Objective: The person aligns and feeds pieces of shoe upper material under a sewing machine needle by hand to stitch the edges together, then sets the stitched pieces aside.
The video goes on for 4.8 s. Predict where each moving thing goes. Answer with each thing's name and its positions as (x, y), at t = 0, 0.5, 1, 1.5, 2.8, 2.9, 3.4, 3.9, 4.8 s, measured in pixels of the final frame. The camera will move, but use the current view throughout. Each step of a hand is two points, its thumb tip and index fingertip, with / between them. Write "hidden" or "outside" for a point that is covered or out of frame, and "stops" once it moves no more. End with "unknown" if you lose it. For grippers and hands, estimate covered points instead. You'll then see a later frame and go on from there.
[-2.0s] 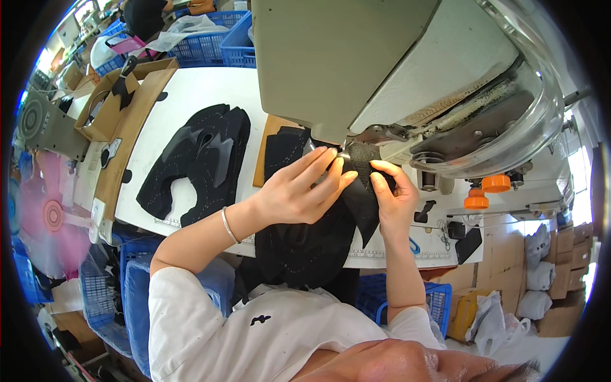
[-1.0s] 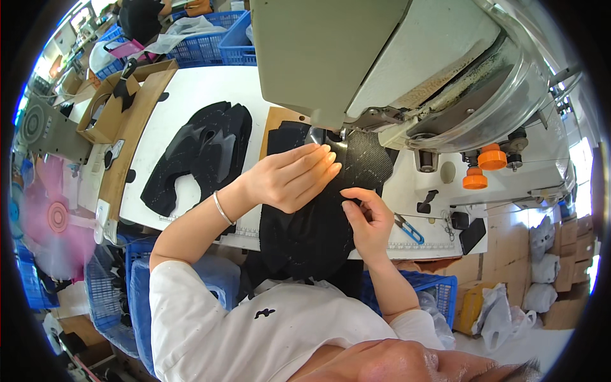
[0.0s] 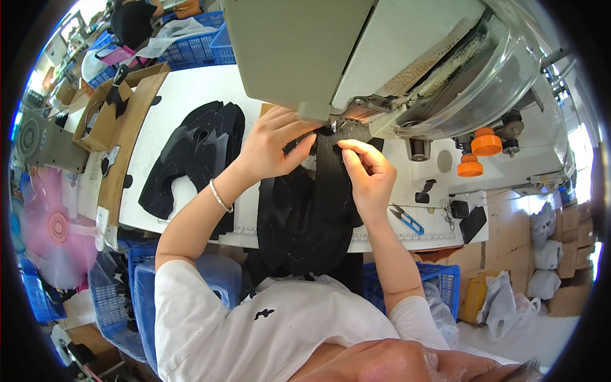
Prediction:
black shoe upper piece: (330, 177) (337, 163) (180, 169) (197, 159) stops
black shoe upper piece: hidden hidden (303, 199) (304, 196) (347, 184) (347, 184) (348, 184) (353, 183) (366, 179)
left hand: (309, 138)/(318, 126) (296, 102)/(295, 96) (148, 135)/(153, 127) (284, 185)/(270, 156) (319, 166)/(329, 149) (318, 166)/(327, 149) (313, 181)/(325, 171) (316, 174)/(326, 166) (353, 194)/(355, 154)
right hand: (345, 150)/(341, 142) (363, 150)/(357, 142) (335, 206)/(333, 201) (330, 203)/(327, 199) (354, 149)/(362, 152) (354, 148)/(362, 151) (360, 148)/(366, 153) (359, 146)/(364, 145) (376, 134)/(381, 120)

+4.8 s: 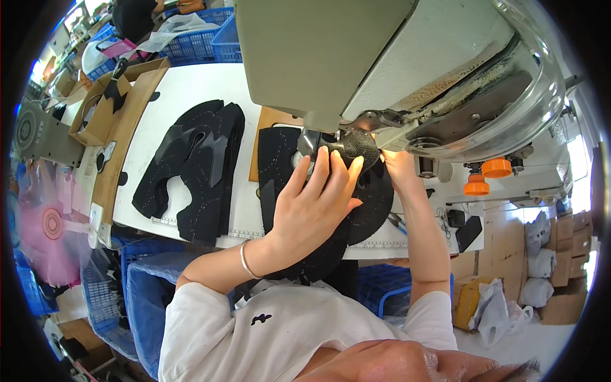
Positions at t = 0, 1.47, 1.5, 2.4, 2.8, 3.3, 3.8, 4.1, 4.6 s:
black shoe upper piece: (365, 186) (337, 176) (337, 176) (345, 167) (350, 160) (355, 156) stops
left hand: (352, 202)/(357, 161) (307, 157)/(323, 141) (305, 156)/(321, 141) (315, 184)/(331, 166) (327, 173)/(340, 155) (335, 173)/(344, 156) (336, 177)/(347, 161) (335, 169)/(347, 154) (333, 176)/(346, 159)
right hand: (376, 141)/(382, 127) (361, 161)/(361, 154) (361, 160)/(361, 153) (361, 141)/(367, 139) (386, 132)/(385, 126) (382, 140)/(381, 138) (377, 146)/(381, 132) (381, 139)/(383, 124) (376, 150)/(375, 139)

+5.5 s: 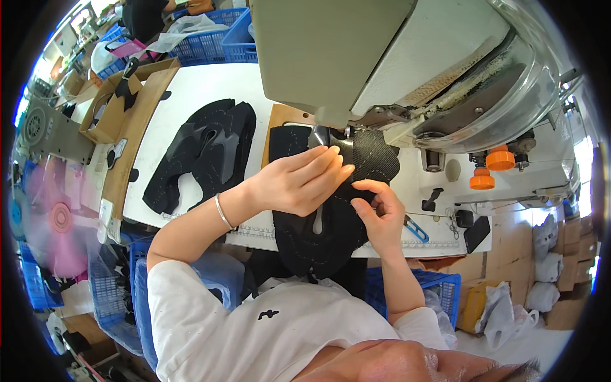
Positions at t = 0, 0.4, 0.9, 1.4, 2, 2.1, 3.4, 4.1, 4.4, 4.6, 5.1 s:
black shoe upper piece: (349, 186) (341, 189) (337, 184) (337, 183) (228, 109) (198, 150) (202, 158) stops
black shoe upper piece: (332, 221) (332, 221) (332, 221) (332, 221) (332, 221) (332, 221) (332, 221) (317, 194) (355, 199) (356, 195) (358, 192)
left hand: (332, 172)/(346, 162) (327, 160)/(337, 153) (317, 150)/(337, 141) (317, 97)/(325, 102) (186, 123)/(181, 106) (122, 128)/(129, 108) (148, 309)/(116, 335) (283, 194)/(275, 167) (314, 169)/(307, 134) (322, 179)/(335, 164) (330, 168)/(340, 154)
right hand: (350, 200)/(355, 184) (344, 193)/(345, 181) (351, 167)/(347, 157) (352, 161)/(351, 150) (395, 173)/(386, 167) (381, 191)/(372, 188) (345, 212)/(339, 210) (367, 202)/(366, 194) (359, 172)/(362, 154) (364, 168)/(364, 149) (369, 156)/(369, 142)

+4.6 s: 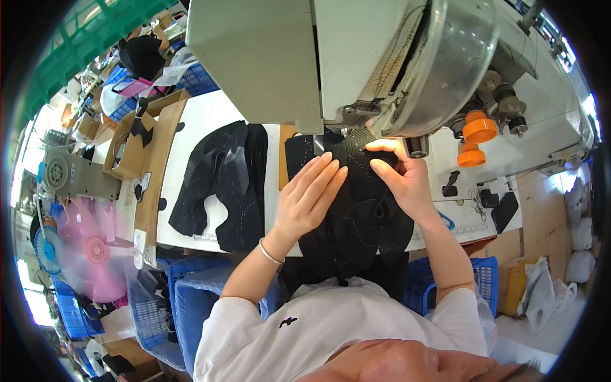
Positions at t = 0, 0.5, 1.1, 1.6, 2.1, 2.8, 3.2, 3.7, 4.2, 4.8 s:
black shoe upper piece: (361, 193) (365, 191) (367, 189) (367, 184) (373, 178) (385, 177) (378, 168) (360, 167) (353, 176) (368, 162)
left hand: (331, 183)/(341, 166) (336, 171)/(342, 156) (336, 174)/(341, 161) (334, 185)/(341, 173) (332, 170)/(340, 157) (365, 188)/(366, 157) (350, 180)/(358, 155) (321, 166)/(337, 147) (320, 154)/(331, 139) (339, 177)/(346, 158)
right hand: (370, 165)/(367, 146) (374, 152)/(372, 138) (380, 149)/(385, 146) (379, 149)/(379, 132) (382, 130)/(386, 146) (385, 141)/(393, 120) (382, 147)/(391, 132) (378, 158)/(379, 153) (375, 147)/(376, 136) (378, 132)/(380, 129)

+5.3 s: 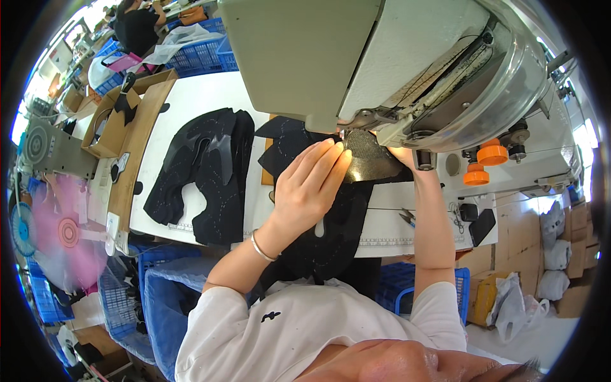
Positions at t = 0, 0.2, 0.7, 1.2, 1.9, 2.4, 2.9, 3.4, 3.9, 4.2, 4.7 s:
black shoe upper piece: (361, 160) (363, 157) (368, 154) (370, 152) (365, 180) (348, 184) (339, 194) (335, 190) (336, 187) (344, 189) (185, 169)
left hand: (331, 177)/(345, 154) (339, 174)/(353, 151) (347, 179)/(355, 162) (348, 172)/(357, 155) (341, 170)/(357, 161) (326, 171)/(344, 167) (319, 169)/(334, 157) (315, 153)/(329, 140) (316, 107)/(319, 106) (321, 108)/(323, 103) (126, 140)/(130, 125)
right hand: (377, 133)/(388, 123) (383, 126)/(394, 117) (379, 135)/(381, 132) (390, 129)/(386, 124) (376, 163)/(375, 149) (352, 189)/(357, 170) (347, 195)/(346, 184) (347, 167)/(345, 158) (350, 165)/(346, 156) (358, 161)/(352, 153) (371, 210)/(366, 205)

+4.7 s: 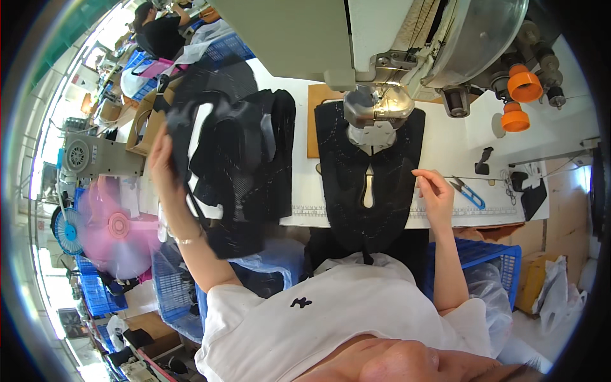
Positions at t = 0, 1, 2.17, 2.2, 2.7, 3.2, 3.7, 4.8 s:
black shoe upper piece: (227, 153) (241, 142) stops
black shoe upper piece: (368, 167) (366, 168) (391, 162) (391, 161) (398, 158) (399, 160) (405, 152) (417, 151)
left hand: (166, 135)/(167, 122) (334, 171)/(320, 142) (364, 139)/(373, 123) (365, 138)/(373, 122) (367, 136)/(373, 120) (366, 159)/(374, 147) (367, 143)/(377, 129) (399, 160)/(398, 119)
right hand: (419, 178)/(413, 173) (378, 201)/(383, 180) (408, 125)/(406, 109) (409, 124)/(407, 108) (408, 118)/(416, 120) (413, 128)/(411, 108) (413, 111)/(413, 105) (417, 111)/(424, 91)

